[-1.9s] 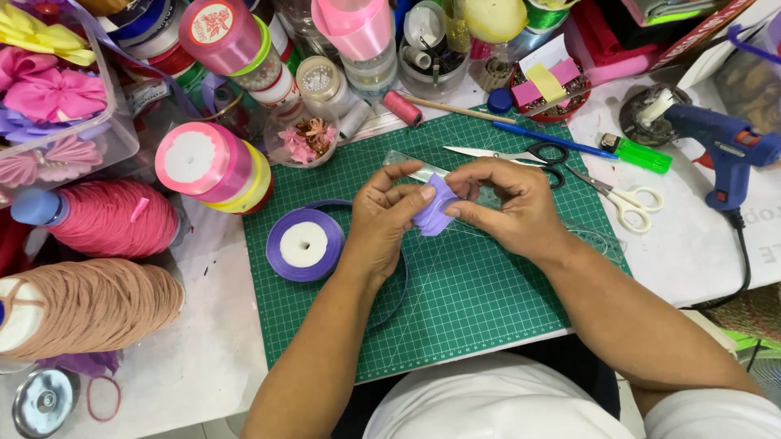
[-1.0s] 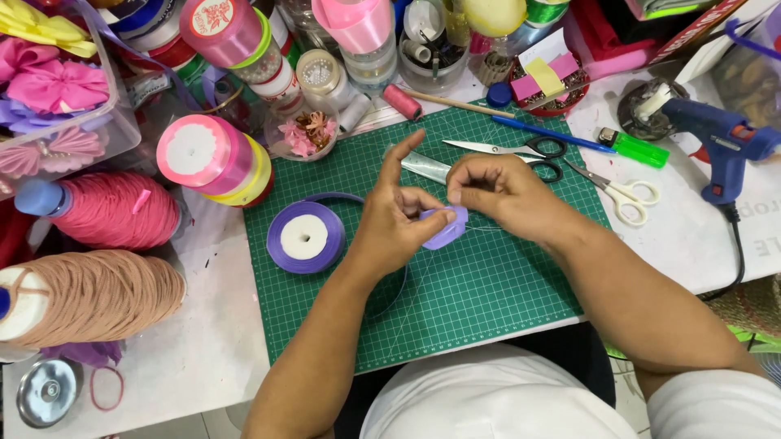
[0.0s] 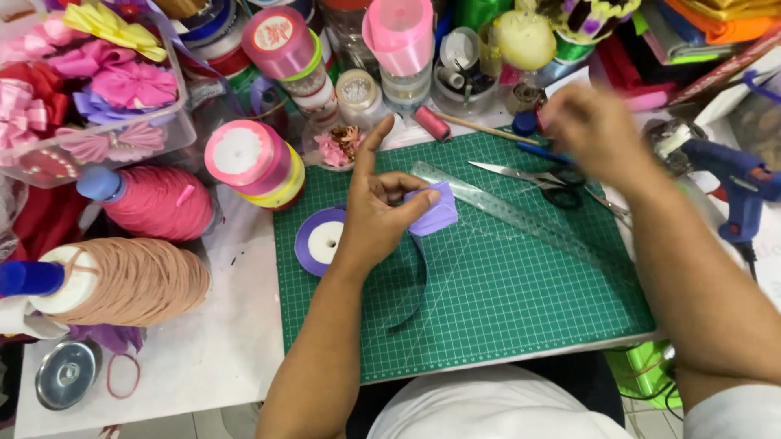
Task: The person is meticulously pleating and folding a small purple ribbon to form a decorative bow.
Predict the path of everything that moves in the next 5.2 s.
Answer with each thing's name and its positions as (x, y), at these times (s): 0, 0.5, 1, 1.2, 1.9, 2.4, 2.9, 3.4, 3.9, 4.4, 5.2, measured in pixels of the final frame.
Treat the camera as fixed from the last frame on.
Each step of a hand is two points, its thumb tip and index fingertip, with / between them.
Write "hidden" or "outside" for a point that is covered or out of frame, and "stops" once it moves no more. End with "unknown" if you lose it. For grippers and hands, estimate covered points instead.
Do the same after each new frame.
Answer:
small pleated purple ribbon: (433, 209) (430, 206) (437, 217) (432, 213) (438, 189) (448, 194) (445, 192) (440, 192) stops
sewing needle with white thread: (459, 198) (450, 186) (558, 103) (557, 101) hidden hidden hidden hidden hidden hidden hidden
left hand: (437, 196)/(391, 121) (436, 195)/(389, 119) (444, 205)/(409, 129) (439, 197)/(400, 125) (427, 175)/(383, 141) (440, 181)/(401, 140) (439, 182)/(390, 144) (432, 181)/(378, 149) (432, 182)/(387, 149) (431, 183)/(386, 149) (448, 197)/(435, 161)
right hand: (555, 113)/(555, 111) (464, 191)/(448, 184) (559, 104)/(550, 106) (571, 96)/(564, 94) (449, 207)/(446, 195) (457, 211)/(450, 196) (447, 210)/(449, 210) (442, 217)/(448, 221) (441, 219)/(445, 219) (440, 222)/(447, 217) (453, 194)/(458, 197)

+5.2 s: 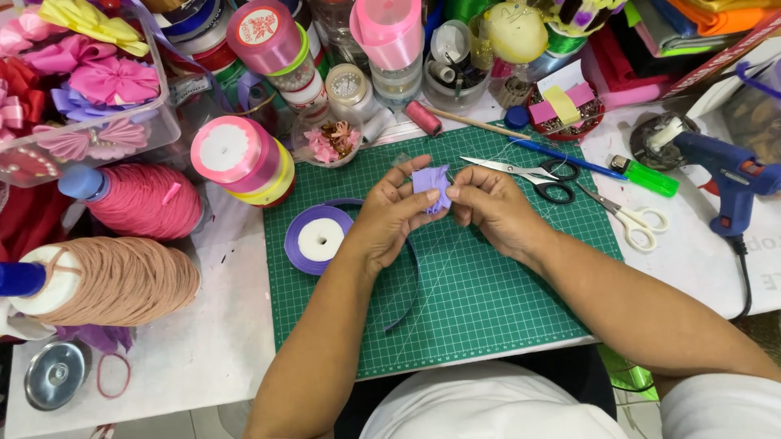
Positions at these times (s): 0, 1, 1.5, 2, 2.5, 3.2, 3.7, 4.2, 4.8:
small pleated purple ribbon: (431, 189) (429, 187) (422, 177) (435, 188) (438, 241) (434, 219) (440, 249) (437, 247) (428, 186)
sewing needle with white thread: hidden hidden (441, 194) (462, 180) (462, 183) (463, 189) (511, 137) (483, 163) (451, 193)
left hand: (441, 194)/(428, 158) (438, 187)/(409, 158) (435, 184)/(380, 144) (445, 202)/(415, 144) (449, 234)/(464, 174) (449, 213)/(424, 155) (456, 243)/(445, 170) (449, 248)/(444, 171) (439, 198)/(385, 129)
right hand: (447, 191)/(452, 194) (442, 203)/(446, 195) (443, 197)/(445, 195) (465, 179)/(471, 171) (456, 198)/(430, 171) (467, 189)/(464, 186) (516, 130)/(514, 137) (487, 172)/(464, 159) (453, 208)/(453, 204)

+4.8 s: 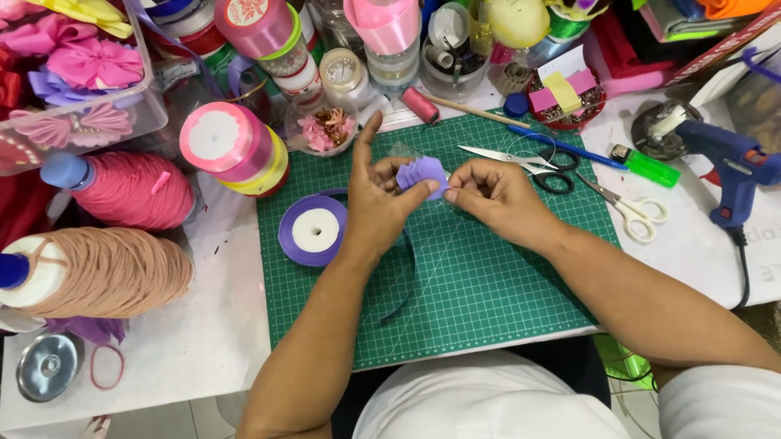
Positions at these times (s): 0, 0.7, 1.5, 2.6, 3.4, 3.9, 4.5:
small pleated purple ribbon: (423, 177) (427, 175) (421, 171) (423, 168) (430, 160) (426, 166) (426, 167)
left hand: (434, 189)/(379, 118) (445, 193)/(394, 123) (439, 187)/(380, 115) (441, 187)/(386, 118) (445, 189)/(379, 120) (447, 190)/(391, 127) (449, 190)/(407, 128)
right hand: (449, 199)/(449, 195) (452, 191)/(450, 186) (457, 179)/(452, 180) (442, 203)/(435, 167) (452, 178)/(449, 172) (445, 181)/(445, 173) (445, 180)/(449, 170)

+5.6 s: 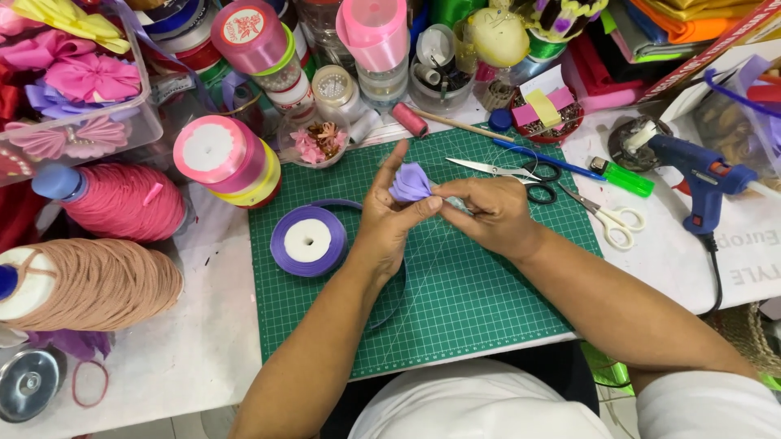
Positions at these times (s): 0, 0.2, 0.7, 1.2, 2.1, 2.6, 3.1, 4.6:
small pleated purple ribbon: (411, 184) (413, 189) (423, 200) (431, 227) (425, 229) (421, 222) (418, 213) (424, 200)
left hand: (439, 202)/(404, 144) (445, 210)/(406, 142) (432, 198)/(414, 151) (444, 216)/(445, 204) (435, 221)/(436, 215) (435, 215)/(426, 169) (435, 207)/(404, 141) (444, 213)/(437, 177)
right hand: (438, 199)/(433, 185) (439, 201)/(436, 192) (449, 201)/(442, 188) (445, 207)/(443, 204) (448, 239)/(441, 210) (442, 223)/(436, 208) (441, 216)/(435, 205) (446, 199)/(441, 190)

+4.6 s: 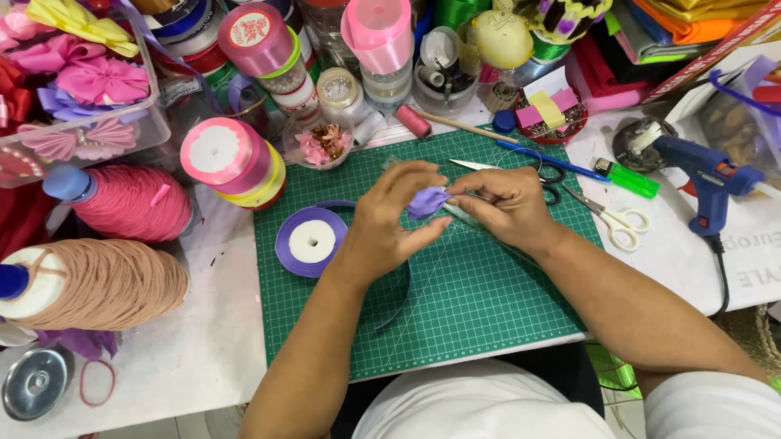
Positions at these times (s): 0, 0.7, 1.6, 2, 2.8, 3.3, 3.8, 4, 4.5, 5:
small pleated purple ribbon: (428, 201) (430, 204) (427, 182) (423, 193) (420, 174) (431, 170) (441, 164) (443, 167) (441, 176) (448, 183)
left hand: (448, 214)/(442, 178) (447, 204)/(444, 193) (444, 192)/(414, 158) (449, 214)/(442, 176) (442, 187)/(448, 183) (440, 191)/(439, 195) (444, 189)/(444, 186) (445, 191)/(446, 188) (448, 201)/(448, 200) (450, 209)/(452, 212)

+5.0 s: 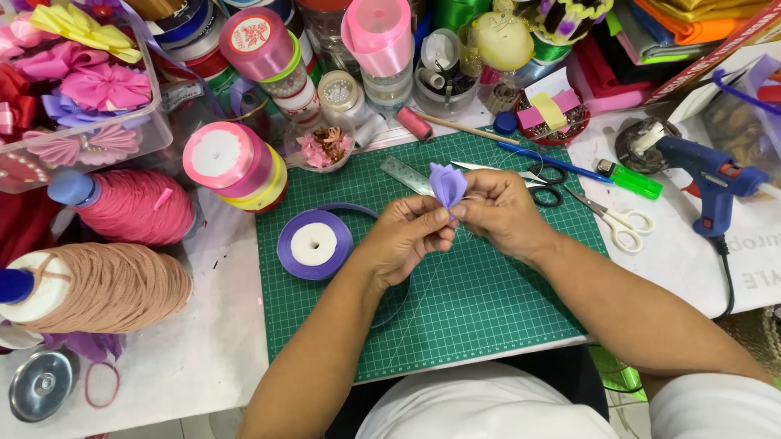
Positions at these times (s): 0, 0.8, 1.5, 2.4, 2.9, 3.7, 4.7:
small pleated purple ribbon: (448, 185) (447, 177) (436, 168) (443, 175) (443, 173) (444, 172) (431, 176)
left hand: (450, 211)/(452, 214) (451, 201)/(455, 203) (443, 194)/(443, 197) (451, 201)/(444, 204) (450, 200)/(443, 203) (449, 196)/(441, 198) (439, 198)/(443, 202)
right hand: (447, 209)/(446, 197) (449, 198)/(453, 191) (452, 189)/(453, 182) (467, 196)/(451, 179) (458, 194)/(454, 192) (455, 192)/(451, 189) (450, 190)/(448, 186)

